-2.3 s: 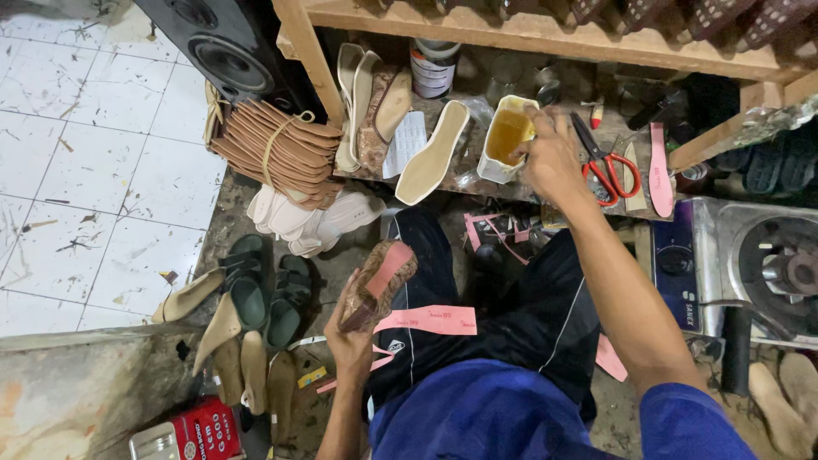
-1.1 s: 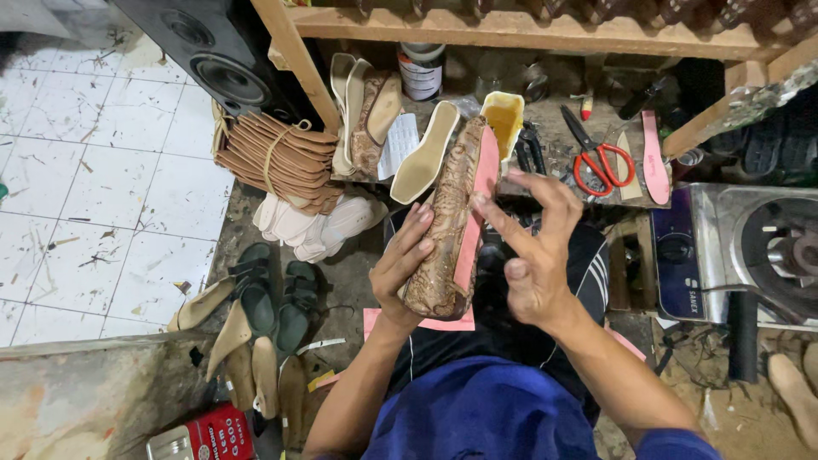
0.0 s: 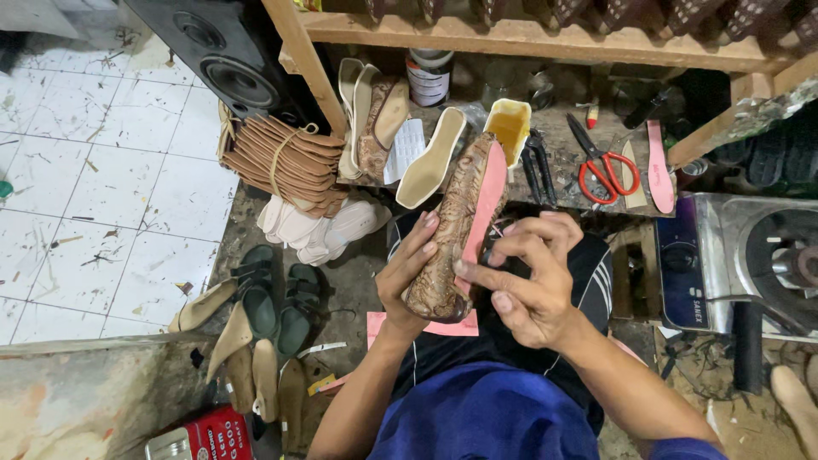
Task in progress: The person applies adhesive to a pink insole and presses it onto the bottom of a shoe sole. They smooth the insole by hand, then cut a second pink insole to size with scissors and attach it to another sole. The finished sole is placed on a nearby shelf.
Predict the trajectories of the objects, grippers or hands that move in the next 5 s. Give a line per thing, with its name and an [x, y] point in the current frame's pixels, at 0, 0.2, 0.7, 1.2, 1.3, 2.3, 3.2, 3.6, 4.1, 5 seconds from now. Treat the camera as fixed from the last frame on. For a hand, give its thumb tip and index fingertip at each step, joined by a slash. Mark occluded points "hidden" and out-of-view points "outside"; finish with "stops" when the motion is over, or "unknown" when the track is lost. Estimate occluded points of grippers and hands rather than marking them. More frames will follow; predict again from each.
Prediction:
brown patterned wedge sole with pink insole: [459, 230] [440, 232] [418, 236] [461, 232] [470, 233] [481, 234] [469, 232] [422, 224] [402, 233] [495, 225]
left hand: [456, 271]/[436, 245] [437, 273]/[414, 242] [416, 270]/[390, 242] [462, 272]/[440, 243] [471, 276]/[446, 245] [482, 282]/[456, 248] [473, 273]/[449, 238] [418, 266]/[376, 229] [393, 266]/[374, 231] [489, 264]/[476, 230]
right hand: [499, 289]/[469, 259] [545, 155]/[528, 135] [517, 159]/[504, 151] [509, 256]/[472, 200] [511, 261]/[488, 211] [514, 286]/[490, 249] [511, 279]/[479, 245] [529, 154]/[523, 128] [511, 165]/[500, 163] [543, 269]/[512, 224]

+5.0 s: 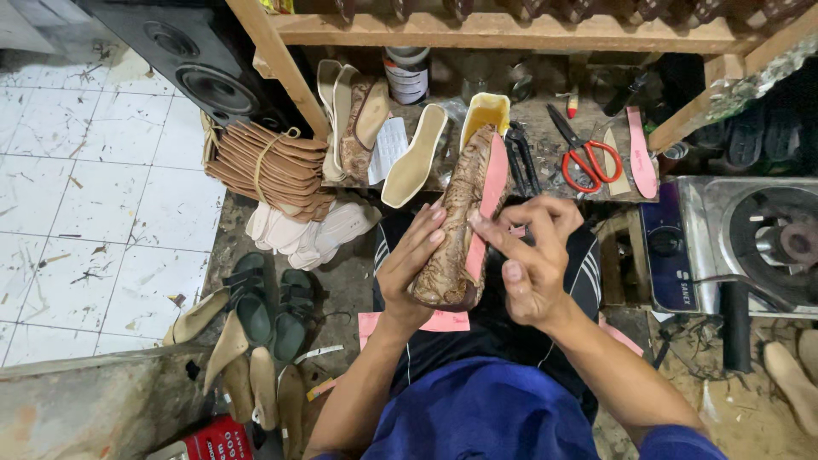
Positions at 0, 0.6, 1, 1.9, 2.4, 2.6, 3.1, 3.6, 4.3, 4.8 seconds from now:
brown patterned wedge sole with pink insole: [464, 222] [463, 222] [462, 223] [464, 227] [460, 240] [463, 250] [455, 264] [455, 267] [467, 288] [448, 273]
left hand: [461, 262]/[445, 228] [462, 261]/[443, 225] [468, 265]/[442, 222] [467, 268]/[445, 219] [466, 278]/[448, 224] [465, 285]/[451, 227] [456, 290]/[454, 233] [464, 299]/[454, 241] [453, 281]/[437, 234] [398, 228]/[425, 208]
right hand: [508, 264]/[480, 221] [511, 295]/[469, 249] [516, 291]/[472, 244] [504, 289]/[469, 240] [497, 296]/[462, 260] [499, 291]/[469, 254] [506, 303]/[466, 257] [491, 302]/[465, 254] [484, 280]/[461, 233] [571, 231]/[503, 204]

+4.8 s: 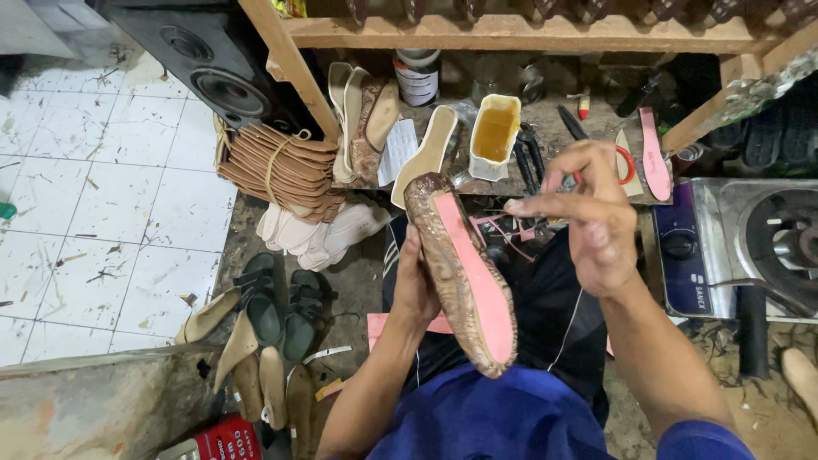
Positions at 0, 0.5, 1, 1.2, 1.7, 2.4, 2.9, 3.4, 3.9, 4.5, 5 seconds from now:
brown patterned wedge sole with pink insole: [461, 273] [420, 274] [430, 268] [440, 267] [440, 278] [438, 286] [437, 288] [435, 290] [435, 290] [426, 282] [405, 276]
left hand: [412, 229]/[438, 209] [383, 238]/[423, 229] [396, 240]/[406, 201] [411, 246]/[410, 203] [411, 247]/[409, 209] [408, 248]/[417, 207] [407, 248]/[414, 210] [407, 249]/[415, 210] [406, 247]/[414, 212] [394, 235]/[434, 229] [367, 255]/[412, 246]
right hand: [591, 230]/[521, 204] [500, 162]/[481, 138] [484, 222]/[467, 185] [464, 259]/[443, 191] [451, 250]/[446, 202] [465, 253]/[448, 219] [463, 268]/[445, 228] [463, 264]/[446, 225] [464, 279]/[447, 244] [477, 282]/[454, 250] [508, 168]/[489, 160]

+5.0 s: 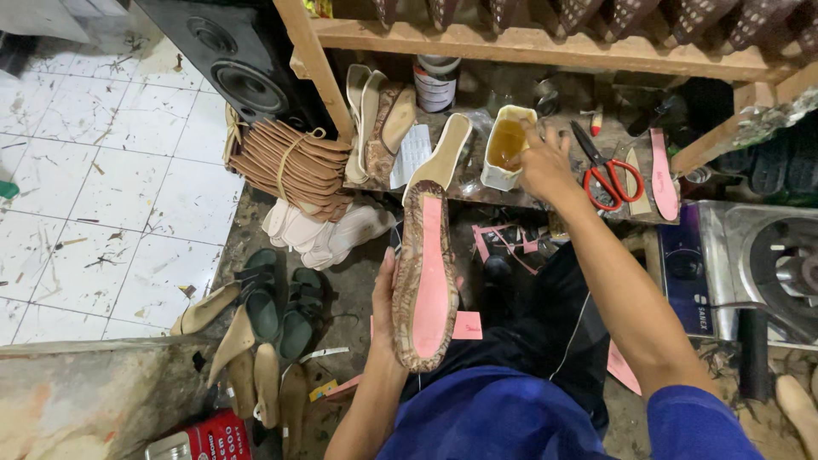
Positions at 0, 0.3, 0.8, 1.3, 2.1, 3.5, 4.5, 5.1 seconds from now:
brown patterned wedge sole with pink insole: [426, 276] [436, 263] [460, 258] [457, 259] [460, 260] [458, 259] [441, 258] [435, 237]
left hand: [389, 253]/[433, 247] [404, 240]/[421, 216] [431, 234]/[440, 203] [431, 240]/[435, 206] [434, 240]/[437, 207] [431, 239]/[433, 206] [408, 242]/[451, 231] [402, 240]/[433, 224]
right hand: [526, 177]/[508, 168] [525, 190]/[509, 185] [495, 260]/[474, 212] [489, 256]/[476, 220] [491, 280]/[477, 249] [489, 268]/[472, 244] [534, 160]/[519, 148] [522, 183]/[508, 180]

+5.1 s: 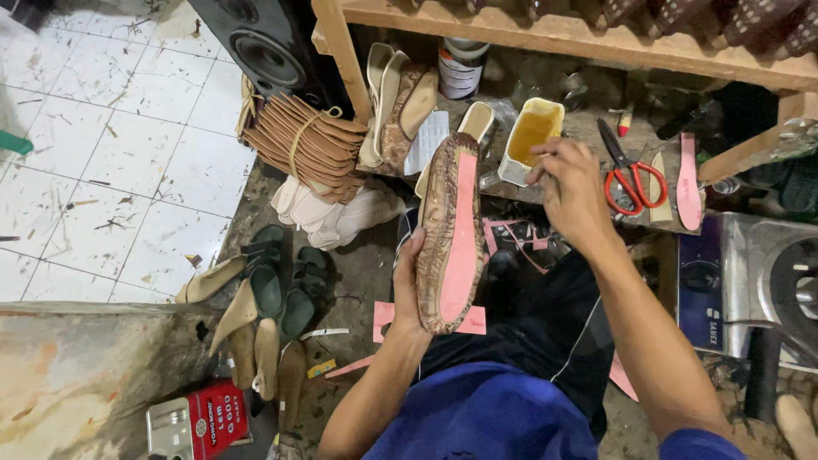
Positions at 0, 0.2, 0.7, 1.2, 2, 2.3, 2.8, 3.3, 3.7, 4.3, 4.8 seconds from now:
brown patterned wedge sole with pink insole: [451, 233] [465, 218] [480, 216] [485, 221] [483, 225] [480, 226] [476, 228] [474, 230] [474, 230] [476, 231] [488, 239]
left hand: [417, 233]/[450, 219] [433, 223]/[465, 206] [447, 224]/[463, 191] [451, 223]/[469, 192] [454, 224]/[470, 198] [450, 223]/[469, 203] [448, 221]/[469, 208] [446, 224]/[467, 210] [446, 225]/[463, 205] [448, 231]/[457, 203] [450, 229]/[463, 199]
right hand: [547, 183]/[533, 178] [515, 256]/[495, 219] [510, 273]/[495, 228] [516, 293]/[491, 247] [506, 320]/[481, 272] [500, 327]/[476, 284] [490, 330]/[469, 294] [489, 330]/[466, 301] [486, 312]/[467, 281] [500, 274]/[483, 251] [622, 182]/[602, 131]

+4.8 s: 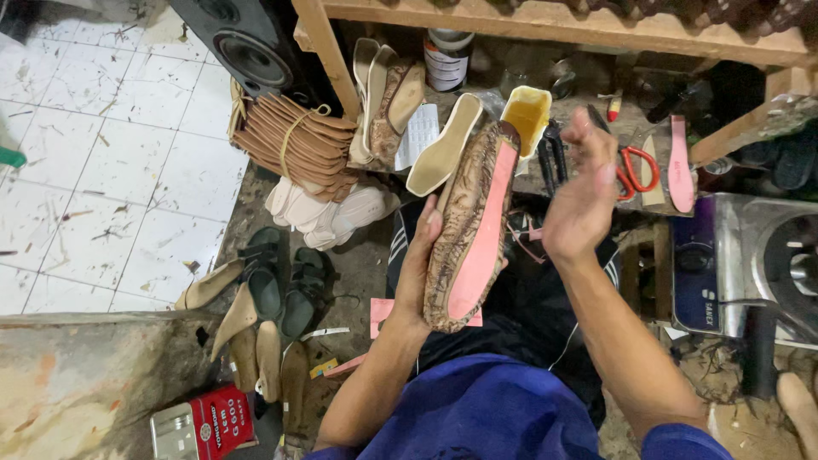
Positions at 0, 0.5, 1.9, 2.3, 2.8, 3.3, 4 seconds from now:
brown patterned wedge sole with pink insole: [472, 227] [473, 221] [461, 208] [465, 216] [470, 217] [473, 222] [478, 235]
left hand: [433, 219]/[446, 189] [474, 278]/[418, 192] [483, 251]/[442, 222] [487, 252]/[442, 223] [492, 257]/[446, 221] [491, 253]/[449, 217] [498, 273]/[453, 215]
right hand: [598, 162]/[577, 112] [607, 153]/[560, 135] [498, 277]/[467, 232] [501, 271]/[470, 229] [506, 270]/[471, 233] [506, 285]/[469, 245] [498, 283]/[466, 242]

